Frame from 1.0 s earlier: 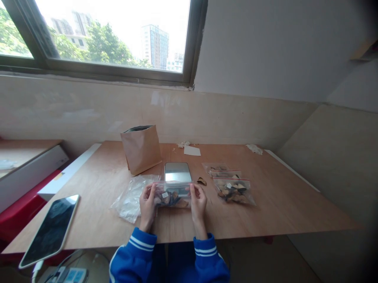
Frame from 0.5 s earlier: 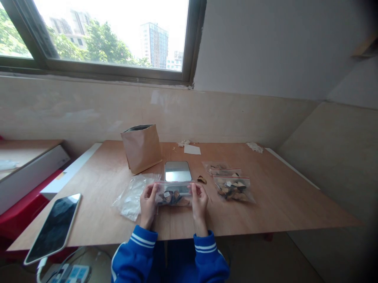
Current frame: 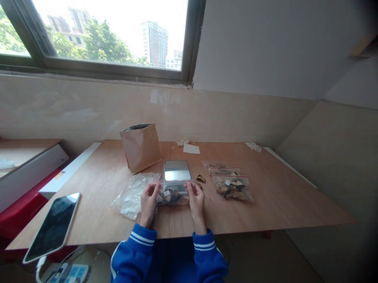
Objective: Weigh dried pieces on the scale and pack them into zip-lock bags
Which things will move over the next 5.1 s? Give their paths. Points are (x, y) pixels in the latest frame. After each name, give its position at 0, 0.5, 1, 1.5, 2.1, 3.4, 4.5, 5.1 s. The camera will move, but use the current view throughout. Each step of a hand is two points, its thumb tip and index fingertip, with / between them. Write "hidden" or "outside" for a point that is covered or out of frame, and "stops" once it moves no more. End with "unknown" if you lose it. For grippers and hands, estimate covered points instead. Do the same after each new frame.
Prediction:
clear zip-lock bag of dried pieces: (174, 193) (174, 194) (174, 195) (171, 195) (169, 198) (172, 196) (215, 189) (235, 193)
left hand: (160, 184)/(160, 185) (165, 186)/(165, 185) (164, 187)/(165, 185) (166, 189)/(166, 187) (164, 188)/(164, 186) (163, 187)/(164, 187) (163, 188)/(169, 195) (163, 187)/(169, 195)
right hand: (189, 183)/(186, 183) (188, 184)/(186, 184) (185, 185)/(184, 185) (176, 187)/(174, 179) (167, 186)/(167, 188) (177, 187)/(176, 190) (232, 176)/(228, 185) (249, 186)/(256, 181)

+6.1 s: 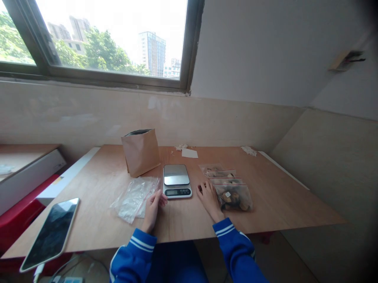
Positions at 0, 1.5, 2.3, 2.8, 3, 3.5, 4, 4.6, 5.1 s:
brown paper pouch with red label: (142, 153) (145, 152) (153, 170) (153, 172) (154, 172) stops
pair of dried brown peel pieces: (200, 189) (175, 170) stops
left hand: (162, 190)/(168, 200) (136, 131)/(136, 131) (149, 179)/(149, 179) (151, 182)/(151, 182) (151, 182)/(150, 181) (149, 175)/(149, 175) (146, 175)/(146, 175) (145, 175)/(145, 174) (148, 181)/(147, 179)
right hand: (200, 188)/(200, 189) (188, 173)/(184, 169) (158, 184)/(154, 184) (147, 175)/(142, 175) (149, 181)/(145, 177) (180, 180)/(176, 180) (185, 165)/(182, 166) (183, 162)/(181, 165) (151, 182)/(145, 179)

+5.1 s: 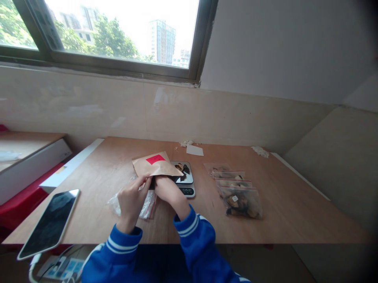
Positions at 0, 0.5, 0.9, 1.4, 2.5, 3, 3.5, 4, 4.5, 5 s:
brown paper pouch with red label: (157, 167) (156, 169) (156, 166) (150, 160) (153, 162) (153, 162) (153, 162) (146, 159) (140, 158) (138, 151)
handful of dried brown peel pieces: hidden hidden (158, 180) (182, 175) (188, 175) stops
left hand: (148, 178)/(147, 176) (149, 181)/(149, 177) (149, 177)/(149, 173) (138, 162)/(136, 160) (140, 166)/(139, 164) (140, 166)/(139, 165) (140, 167)/(139, 165) (131, 159)/(129, 159) (127, 149)/(125, 146) (125, 148)/(112, 140)

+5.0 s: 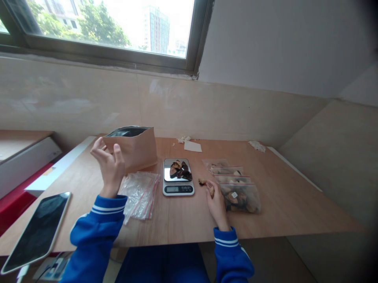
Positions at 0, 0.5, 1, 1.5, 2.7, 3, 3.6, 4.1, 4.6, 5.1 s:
left hand: (119, 147)/(104, 138) (130, 171)/(123, 168) (132, 178)/(130, 175) (135, 180)/(137, 178) (137, 182)/(140, 181) (136, 182)/(140, 181) (136, 182)/(140, 182) (137, 182)/(140, 182) (137, 185)/(142, 185) (134, 190)/(137, 188)
right hand: (207, 189)/(207, 181) (167, 162)/(160, 152) (177, 165)/(170, 159) (199, 182)/(197, 178) (200, 180)/(201, 179) (201, 179)/(202, 181) (201, 176)/(200, 176) (186, 158)/(186, 160) (198, 172)/(193, 170) (204, 181)/(198, 176)

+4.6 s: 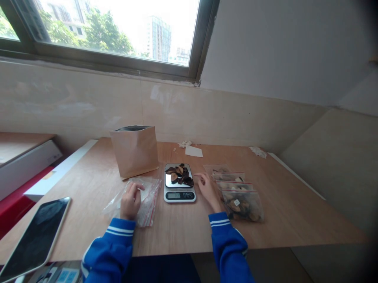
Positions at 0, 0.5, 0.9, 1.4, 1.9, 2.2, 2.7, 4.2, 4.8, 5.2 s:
clear zip-lock bag: hidden (136, 199) (135, 200) (142, 192) (148, 195) (154, 191) (165, 195) (159, 190) (161, 192) (164, 193)
handful of dried brown peel pieces: (187, 181) (187, 181) (187, 181) (187, 181) (187, 181) (187, 181) (187, 181) (184, 178) (187, 173) (175, 172)
left hand: (138, 191)/(143, 191) (135, 196)/(138, 194) (144, 199)/(139, 197) (147, 194)/(145, 194) (156, 199)/(155, 204) (161, 193)/(161, 201) (163, 194)/(162, 204) (152, 181)/(151, 193) (154, 182)/(154, 194) (161, 181)/(159, 192)
right hand: (200, 177)/(194, 176) (206, 187)/(199, 182) (206, 187)/(201, 183) (177, 196)/(173, 192) (159, 198)/(157, 203) (163, 198)/(160, 197) (177, 189)/(176, 191) (182, 179)/(181, 179) (187, 169)/(186, 171) (179, 167)/(175, 173)

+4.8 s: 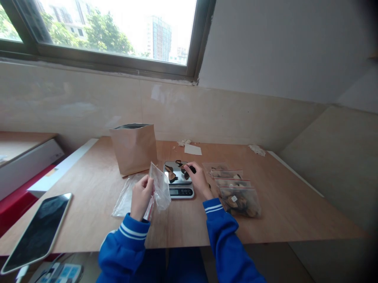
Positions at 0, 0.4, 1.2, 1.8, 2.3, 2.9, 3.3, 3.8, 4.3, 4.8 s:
dark dried peel pieces: (183, 169) (183, 169) (183, 169) (183, 169) (183, 169) (188, 169) (170, 166) (163, 182) (156, 183) (155, 183)
handful of dried brown peel pieces: (185, 170) (172, 167) (163, 183) (164, 191) (159, 185) (158, 184) (161, 183) (164, 186) (157, 185) (157, 185)
left hand: (153, 178)/(152, 190) (159, 177)/(157, 187) (155, 178)/(158, 189) (157, 181)/(160, 184) (149, 178)/(148, 188) (149, 178)/(148, 188) (152, 178)/(151, 187) (154, 178)/(151, 188) (145, 178)/(143, 189) (145, 178)/(144, 189)
right hand: (185, 165)/(184, 168) (176, 163)/(173, 169) (165, 178)/(166, 186) (166, 164)/(163, 168) (181, 170)/(179, 164) (186, 167)/(183, 168) (172, 164)/(169, 163) (158, 174)/(156, 167) (164, 177)/(164, 165) (172, 162)/(172, 165)

